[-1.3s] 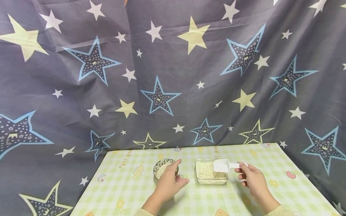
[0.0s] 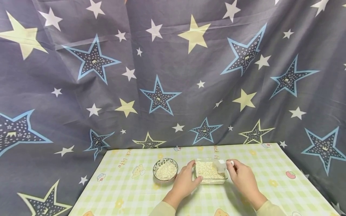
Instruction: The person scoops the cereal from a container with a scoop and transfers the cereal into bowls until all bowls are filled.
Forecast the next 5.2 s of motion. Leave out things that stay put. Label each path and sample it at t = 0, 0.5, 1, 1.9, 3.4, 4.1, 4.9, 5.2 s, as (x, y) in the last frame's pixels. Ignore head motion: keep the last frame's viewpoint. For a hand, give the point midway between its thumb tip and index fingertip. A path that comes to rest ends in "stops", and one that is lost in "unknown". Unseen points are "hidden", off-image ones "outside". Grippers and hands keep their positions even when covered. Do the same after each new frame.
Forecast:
white plastic scoop: (223, 165) (220, 167) (218, 168) (217, 169) (215, 161) (185, 157) (172, 162) (171, 161)
left hand: (194, 167) (194, 167) (194, 168) (194, 168) (154, 170) stops
right hand: (222, 161) (224, 163) (224, 166) (224, 167) (224, 161) (195, 157) (180, 158) (178, 157)

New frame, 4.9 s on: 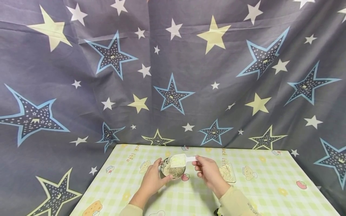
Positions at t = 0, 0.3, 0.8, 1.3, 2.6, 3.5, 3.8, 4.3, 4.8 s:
white plastic scoop: (182, 160) (181, 159) (182, 158) (181, 158) (183, 160) (195, 160) (198, 161) (215, 161) (228, 164)
left hand: (162, 166) (162, 167) (162, 167) (163, 166) (163, 167) (163, 166) (163, 166) (165, 167) (183, 170)
right hand: (190, 157) (188, 156) (187, 154) (187, 154) (184, 162) (204, 160) (208, 162) (226, 163) (239, 165)

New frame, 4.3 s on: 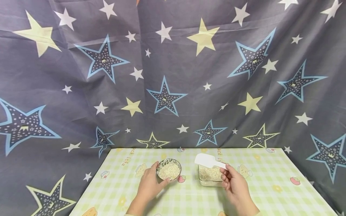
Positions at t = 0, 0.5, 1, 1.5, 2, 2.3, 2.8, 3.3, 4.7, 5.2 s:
white plastic scoop: (209, 161) (222, 164) (227, 167) (229, 168) (229, 166) (224, 166) (226, 169) (223, 175) (225, 168) (224, 164)
left hand: (160, 170) (178, 172) (192, 173) (198, 171) (198, 169) (198, 169) (199, 169) (198, 169) (199, 169) (189, 163)
right hand: (220, 163) (233, 164) (236, 165) (235, 163) (227, 161) (222, 165) (226, 164) (228, 171) (236, 169) (235, 165)

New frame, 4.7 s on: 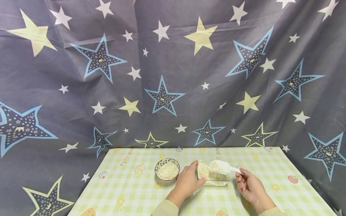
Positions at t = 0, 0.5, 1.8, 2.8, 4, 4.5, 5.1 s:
white plastic scoop: (224, 167) (223, 164) (194, 160) (176, 161) (174, 157) (176, 156) (173, 163)
left hand: (197, 169) (188, 163) (158, 169) stops
right hand: (234, 168) (233, 164) (204, 160) (184, 158) (179, 152) (177, 154) (173, 169)

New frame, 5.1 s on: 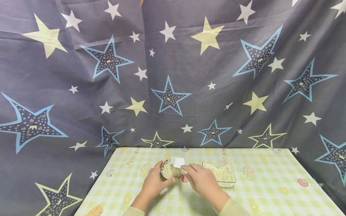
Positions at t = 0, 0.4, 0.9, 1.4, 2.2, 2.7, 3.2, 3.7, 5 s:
white plastic scoop: (178, 163) (180, 163) (187, 164) (196, 161) (214, 161) (226, 162) (228, 163) (225, 165) (224, 174)
left hand: (164, 169) (164, 168) (165, 169) (164, 169) (173, 166) (195, 172) (201, 171) stops
right hand: (179, 169) (180, 171) (189, 169) (197, 164) (217, 160) (228, 160) (227, 163) (222, 166) (229, 170)

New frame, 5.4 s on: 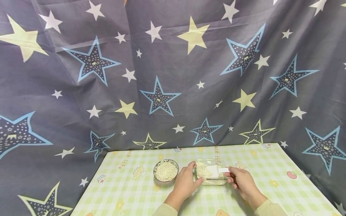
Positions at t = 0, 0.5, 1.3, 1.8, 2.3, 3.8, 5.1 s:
white plastic scoop: (216, 171) (220, 167) (221, 160) (218, 156) (207, 154) (185, 160) (176, 165)
left hand: (195, 169) (195, 169) (188, 164) (152, 167) (150, 170) (157, 171) (156, 171)
right hand: (223, 167) (229, 168) (231, 162) (227, 159) (217, 156) (195, 158) (183, 159)

